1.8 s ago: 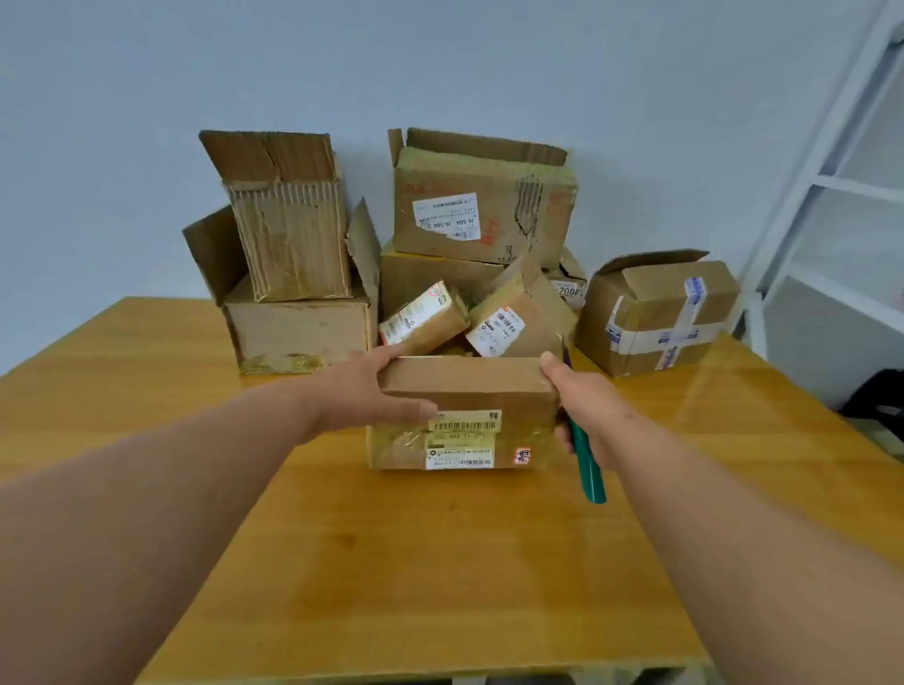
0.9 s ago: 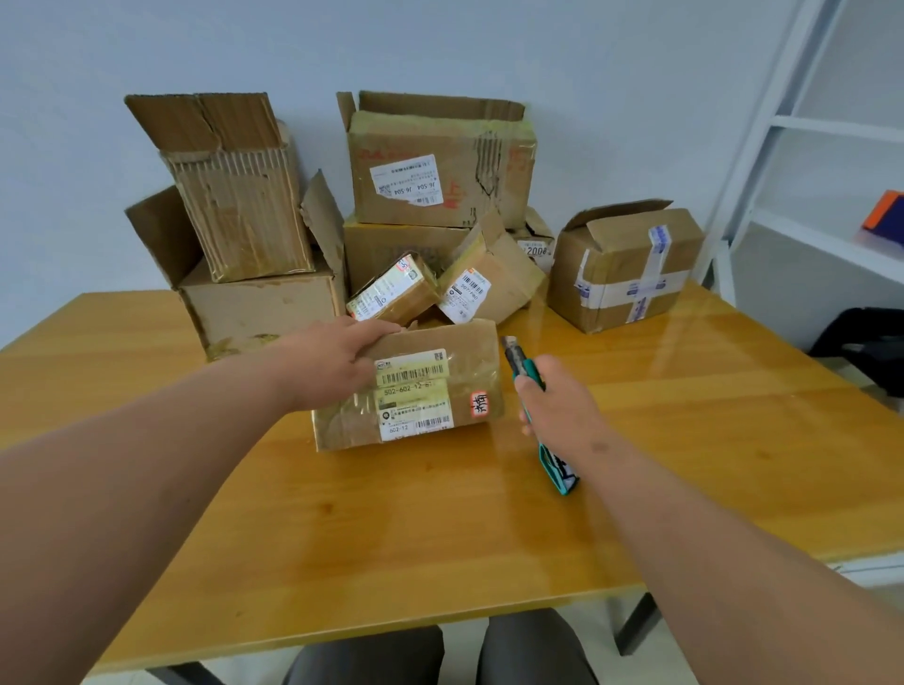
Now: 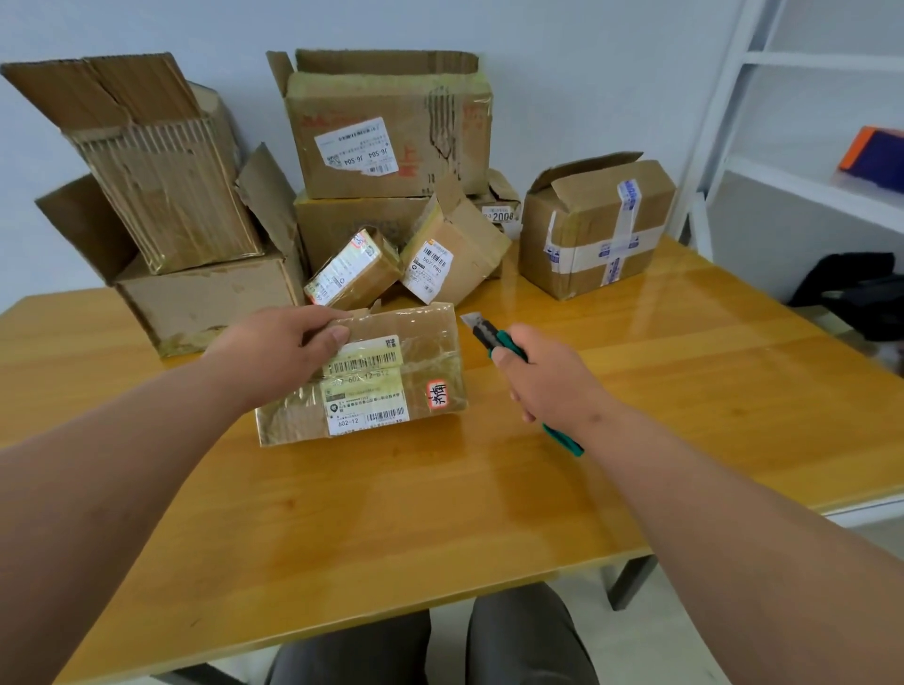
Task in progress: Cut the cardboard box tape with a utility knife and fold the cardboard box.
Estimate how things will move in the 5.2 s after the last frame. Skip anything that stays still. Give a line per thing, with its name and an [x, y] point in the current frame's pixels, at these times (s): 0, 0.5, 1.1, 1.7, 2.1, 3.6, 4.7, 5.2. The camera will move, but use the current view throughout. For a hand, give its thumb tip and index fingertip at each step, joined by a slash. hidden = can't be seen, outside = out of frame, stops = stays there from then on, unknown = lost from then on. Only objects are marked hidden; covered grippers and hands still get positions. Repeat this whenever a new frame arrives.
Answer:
medium cardboard box with yellow-white label and red sticker: [362, 376] [362, 376] [359, 380] [359, 384] [360, 388] [385, 381] [347, 396] [378, 378]
green utility knife: [523, 384] [525, 393] [529, 404] [521, 398] [526, 414] [487, 357] [403, 350] [484, 319]
left hand: [345, 321]/[356, 315] [345, 323]/[358, 315] [348, 327]/[360, 319] [347, 328]/[359, 320] [346, 331]/[361, 322] [343, 437]/[334, 335] [339, 453]/[301, 331] [337, 454]/[303, 334]
right hand: [494, 346]/[500, 362] [492, 356]/[500, 374] [488, 370]/[508, 386] [488, 393]/[513, 405] [493, 415]/[516, 427] [476, 352]/[468, 349] [385, 353]/[356, 353] [458, 338]/[429, 323]

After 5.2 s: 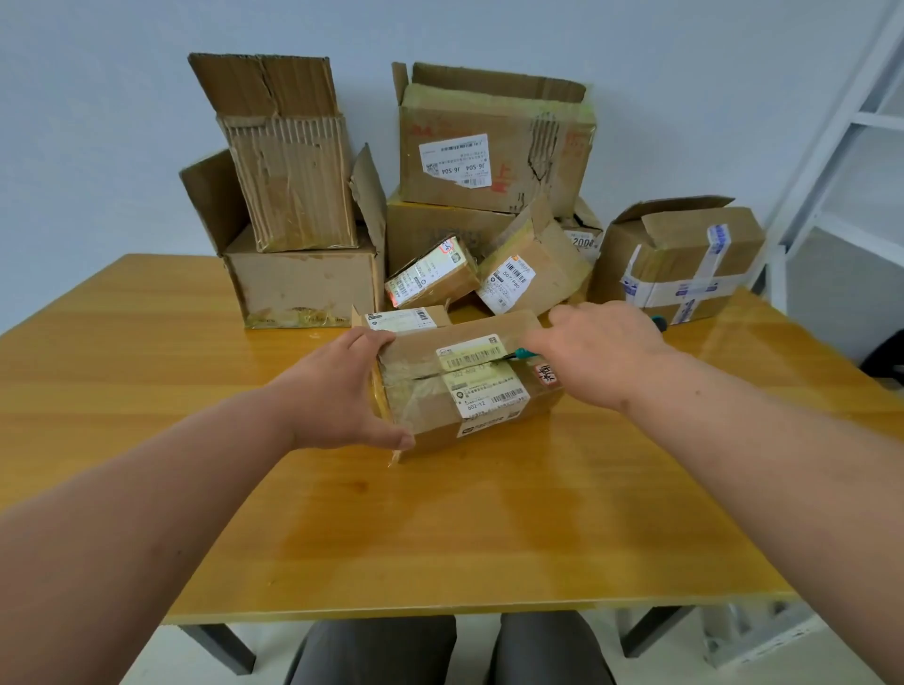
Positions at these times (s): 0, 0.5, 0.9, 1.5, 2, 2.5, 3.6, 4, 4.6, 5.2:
medium cardboard box with yellow-white label and red sticker: [463, 381] [469, 381] [464, 373] [461, 383] [454, 398] [470, 394] [461, 396] [462, 396] [461, 397] [453, 396]
green utility knife: [572, 340] [618, 336] [706, 359] [538, 402] [547, 380] [607, 453] [605, 443] [606, 459] [620, 477] [628, 465]
left hand: [419, 447]/[396, 328] [419, 445]/[398, 327] [409, 450]/[384, 332] [409, 443]/[420, 332] [455, 451]/[435, 406] [510, 430]/[478, 353] [510, 426]/[493, 339] [512, 429]/[493, 340] [514, 427]/[492, 337] [475, 443]/[480, 344]
right hand: [544, 355]/[515, 337] [602, 338]/[572, 331] [684, 354]/[653, 348] [514, 362]/[509, 353] [526, 343]/[522, 348] [578, 405]/[568, 386] [575, 400]/[556, 385] [578, 415]/[555, 392] [579, 434]/[560, 418] [587, 421]/[570, 403]

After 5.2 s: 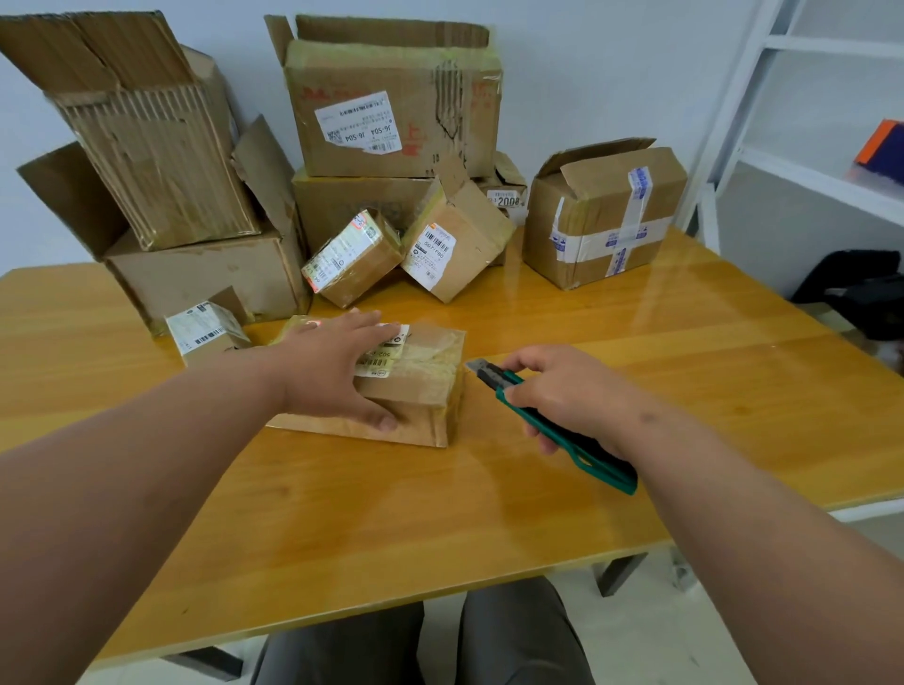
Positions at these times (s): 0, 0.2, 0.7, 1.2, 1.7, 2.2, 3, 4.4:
green utility knife: [554, 428] [547, 430] [542, 443] [547, 461] [559, 425] [531, 392] [503, 370] [498, 392]
left hand: [397, 428]/[401, 322] [400, 426]/[401, 322] [401, 428]/[401, 324] [404, 432]/[403, 323] [398, 426]/[401, 327] [346, 392]/[352, 351] [338, 419]/[341, 359] [337, 376]/[344, 355]
right hand: [510, 389]/[493, 373] [505, 391]/[486, 378] [502, 404]/[479, 392] [498, 419]/[477, 412] [517, 390]/[502, 380] [490, 355]/[485, 344] [517, 380]/[497, 337] [419, 356]/[452, 352]

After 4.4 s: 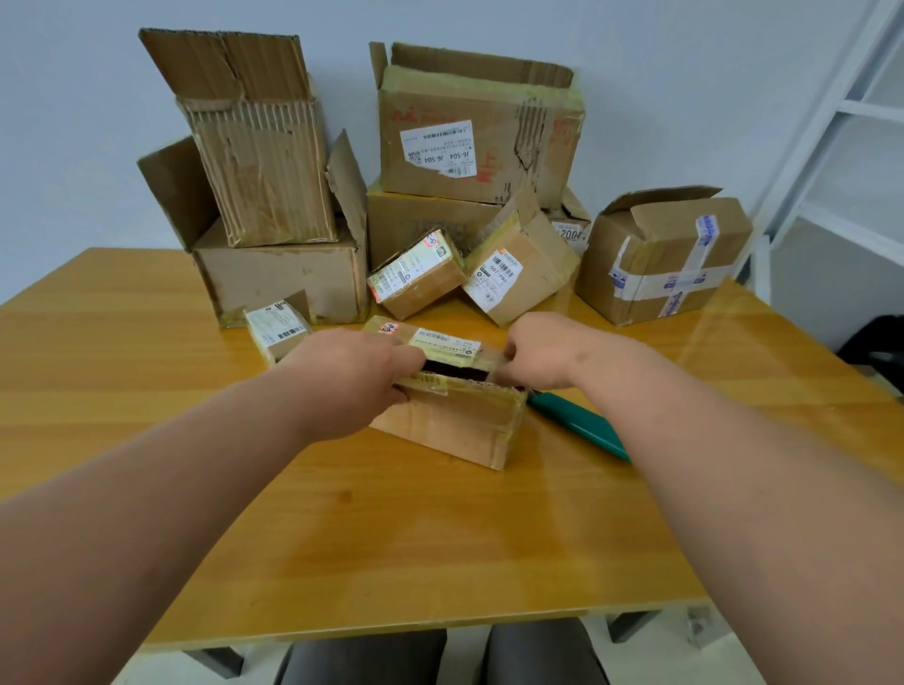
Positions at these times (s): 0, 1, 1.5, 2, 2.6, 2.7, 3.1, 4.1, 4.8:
medium cardboard box with yellow-white label and red sticker: [441, 393] [425, 389] [424, 385] [430, 380] [439, 368] [436, 368] [445, 356] [432, 421] [409, 443]
left hand: [412, 390]/[417, 369] [366, 349]/[350, 326] [341, 310]/[337, 320] [331, 296]/[342, 297] [422, 394]/[386, 276] [411, 390]/[379, 278] [335, 329]/[331, 239] [343, 383]/[375, 330] [442, 421]/[398, 341]
right hand: [486, 378]/[519, 378] [468, 394]/[483, 329] [474, 413]/[482, 318] [499, 395]/[490, 334] [466, 406]/[508, 351] [476, 376]/[513, 338] [550, 374]/[547, 328] [514, 395]/[526, 396] [467, 489]/[461, 388]

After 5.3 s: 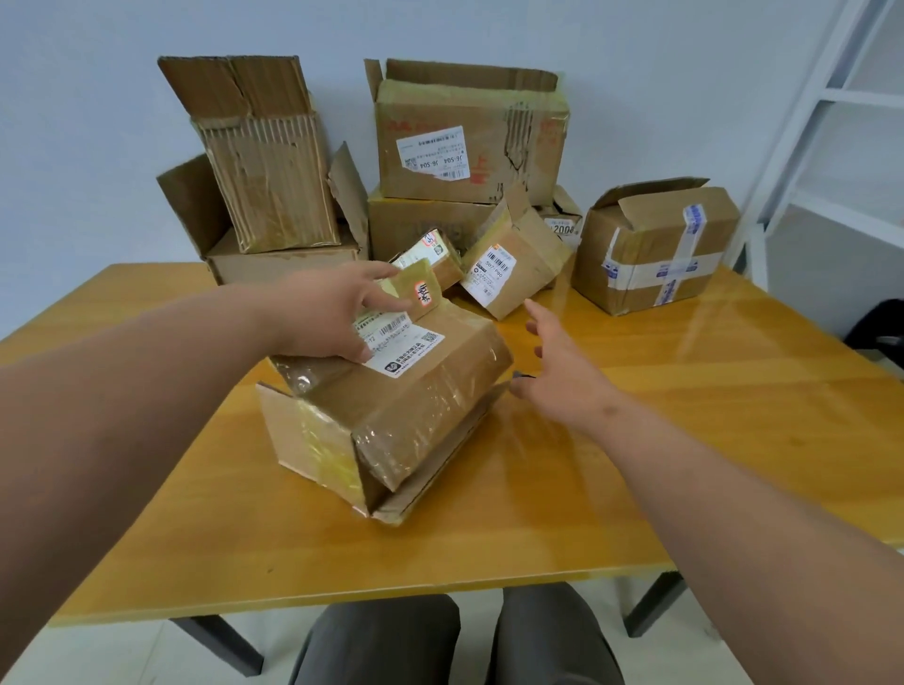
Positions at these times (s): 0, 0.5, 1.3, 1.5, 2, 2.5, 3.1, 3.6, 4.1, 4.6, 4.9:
medium cardboard box with yellow-white label and red sticker: [388, 395] [390, 377] [405, 375] [414, 385] [422, 378] [443, 386] [416, 447] [411, 442] [412, 446] [268, 488] [173, 470]
left hand: [376, 350]/[420, 294] [359, 321]/[391, 309] [341, 304]/[295, 318] [342, 317]/[299, 322] [371, 387]/[310, 312] [343, 420]/[392, 360] [395, 444]/[393, 422] [414, 428]/[393, 392] [416, 449]/[397, 389] [279, 457]/[272, 411] [195, 436]/[184, 405]
right hand: [504, 387]/[522, 297] [478, 347]/[486, 317] [453, 369]/[501, 352] [503, 365]/[497, 350] [503, 354]/[498, 350] [541, 393]/[529, 368] [506, 440]/[519, 378] [433, 437]/[451, 389] [437, 447]/[447, 391] [335, 521]/[319, 452] [224, 537]/[237, 439]

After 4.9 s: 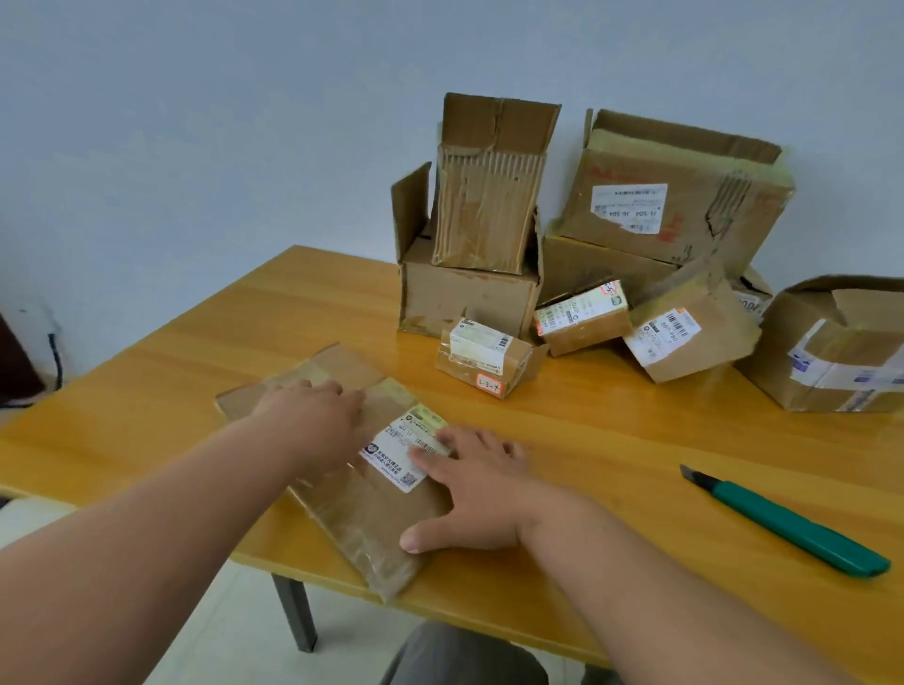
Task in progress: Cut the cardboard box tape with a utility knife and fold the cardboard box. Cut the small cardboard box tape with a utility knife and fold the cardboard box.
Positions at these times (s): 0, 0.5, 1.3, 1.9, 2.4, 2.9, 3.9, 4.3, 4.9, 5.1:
medium cardboard box with yellow-white label and red sticker: [356, 452] [340, 375] [316, 322] stops
green utility knife: [785, 521] [785, 521] [785, 521] [785, 521] [785, 521] [785, 521] [785, 521] [781, 524] [647, 441] [637, 470]
small cardboard box with white label and orange sticker: [487, 356] [487, 356] [470, 348] [510, 413] [526, 424] [538, 407] [536, 420] [545, 412] [548, 398] [548, 397]
left hand: [378, 425]/[364, 392] [318, 455]/[347, 376] [360, 344]/[367, 331] [516, 405]/[507, 355] [525, 437]/[504, 386] [526, 393]/[507, 385] [560, 407]/[570, 381] [546, 465]/[567, 367] [541, 438]/[565, 356] [545, 437]/[567, 357]
right hand: [402, 533]/[411, 439] [388, 416]/[385, 386] [469, 358]/[473, 313] [537, 427]/[516, 373] [556, 425]/[562, 375] [573, 434]/[584, 371] [597, 427]/[610, 372] [705, 484]/[722, 474] [659, 422]/[643, 437] [638, 409]/[620, 424]

